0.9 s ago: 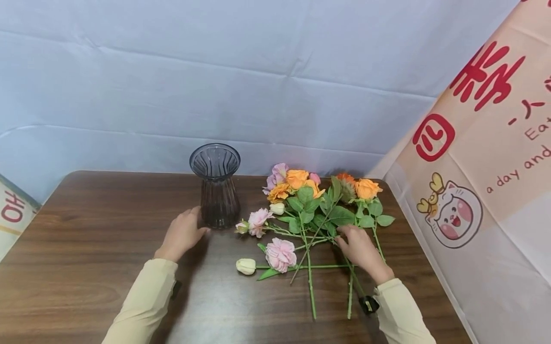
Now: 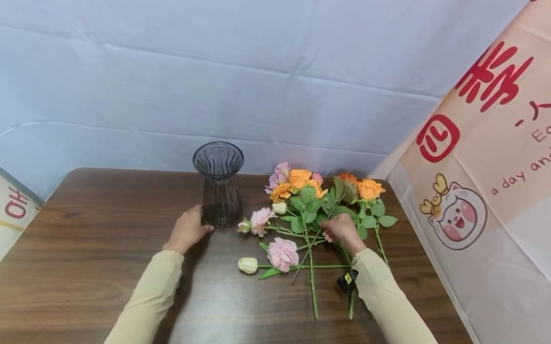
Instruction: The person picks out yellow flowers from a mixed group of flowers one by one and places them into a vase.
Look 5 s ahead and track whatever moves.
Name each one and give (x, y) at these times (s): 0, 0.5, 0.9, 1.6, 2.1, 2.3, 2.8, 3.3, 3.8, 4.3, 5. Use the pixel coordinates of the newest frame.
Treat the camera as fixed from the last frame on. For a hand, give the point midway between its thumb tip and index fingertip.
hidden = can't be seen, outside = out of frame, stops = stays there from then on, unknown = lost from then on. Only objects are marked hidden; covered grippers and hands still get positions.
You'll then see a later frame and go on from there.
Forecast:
orange sunflower: (347, 183) (349, 182) (350, 178) (374, 173) (387, 167) (388, 168) (393, 174) (395, 163) (399, 144) (405, 125) (397, 91)
right hand: (327, 228) (329, 226) (332, 223) (336, 214) (341, 211) (341, 208) (340, 204) (336, 190) (333, 170) (329, 152) (309, 136)

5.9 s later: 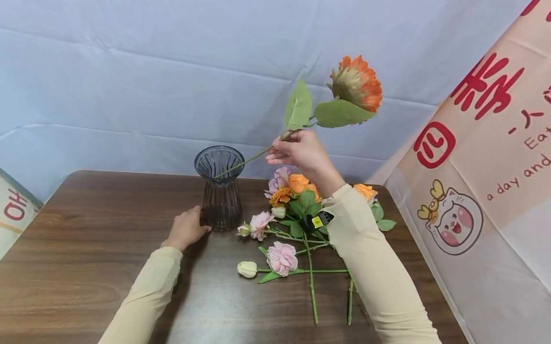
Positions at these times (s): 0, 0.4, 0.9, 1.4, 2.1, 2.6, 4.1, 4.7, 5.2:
orange sunflower: (356, 84) (345, 95) (326, 104) (299, 117) stops
right hand: (278, 144) (269, 149) (261, 157) (255, 170) (267, 173) (287, 173) (316, 222) (314, 238) (311, 241)

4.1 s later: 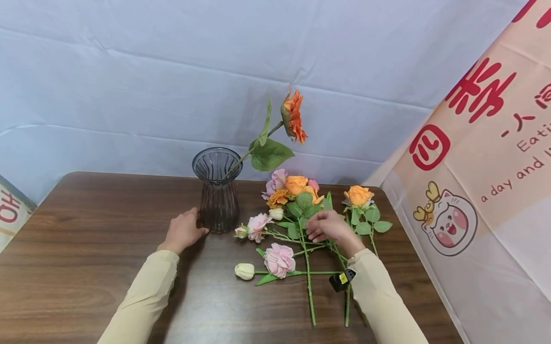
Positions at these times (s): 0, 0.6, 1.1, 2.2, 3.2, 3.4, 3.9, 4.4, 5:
yellow-orange rose: (296, 185) (296, 185) (296, 185) (297, 186) (298, 184) (303, 182) (313, 177) (326, 175) (343, 181)
right hand: (313, 224) (312, 239) (308, 242) (308, 242) (312, 242) (313, 241) (316, 238) (318, 235) (325, 230)

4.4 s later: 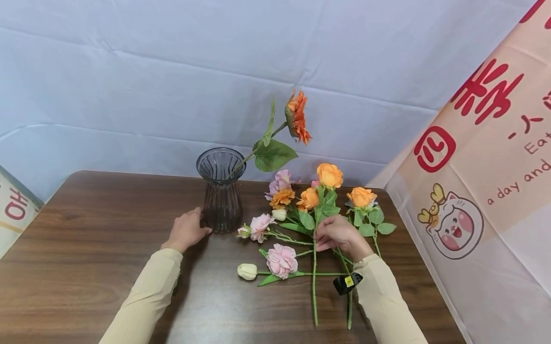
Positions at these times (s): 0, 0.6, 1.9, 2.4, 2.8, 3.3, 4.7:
yellow-orange rose: (330, 176) (347, 182) (370, 180) (373, 180) (371, 182) (372, 182) (375, 168)
right hand: (321, 236) (328, 231) (333, 219) (331, 212) (326, 209) (323, 208) (322, 180)

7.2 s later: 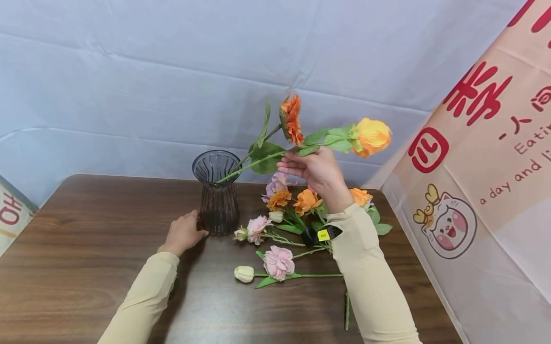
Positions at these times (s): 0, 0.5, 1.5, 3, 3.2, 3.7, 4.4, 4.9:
yellow-orange rose: (371, 137) (362, 131) (350, 132) (328, 134) (326, 132) (323, 134) stops
right hand: (293, 152) (284, 159) (271, 164) (256, 170) (259, 171) (262, 172) (282, 181) (306, 193)

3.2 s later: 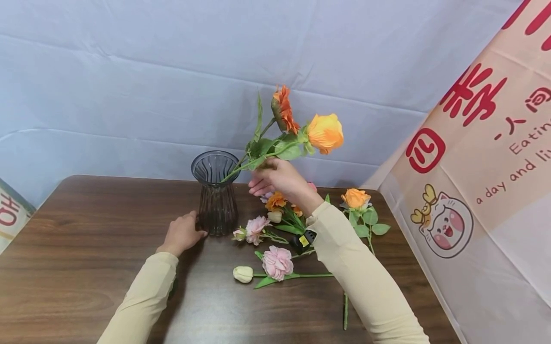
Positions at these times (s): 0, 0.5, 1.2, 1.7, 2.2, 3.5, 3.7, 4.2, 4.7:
yellow-orange rose: (296, 209) (296, 209) (296, 209) (296, 209) (296, 209) (296, 209) (296, 209) (306, 200) (307, 197)
right hand: (258, 171) (261, 172) (281, 181) (305, 193) (329, 210) (341, 252) stops

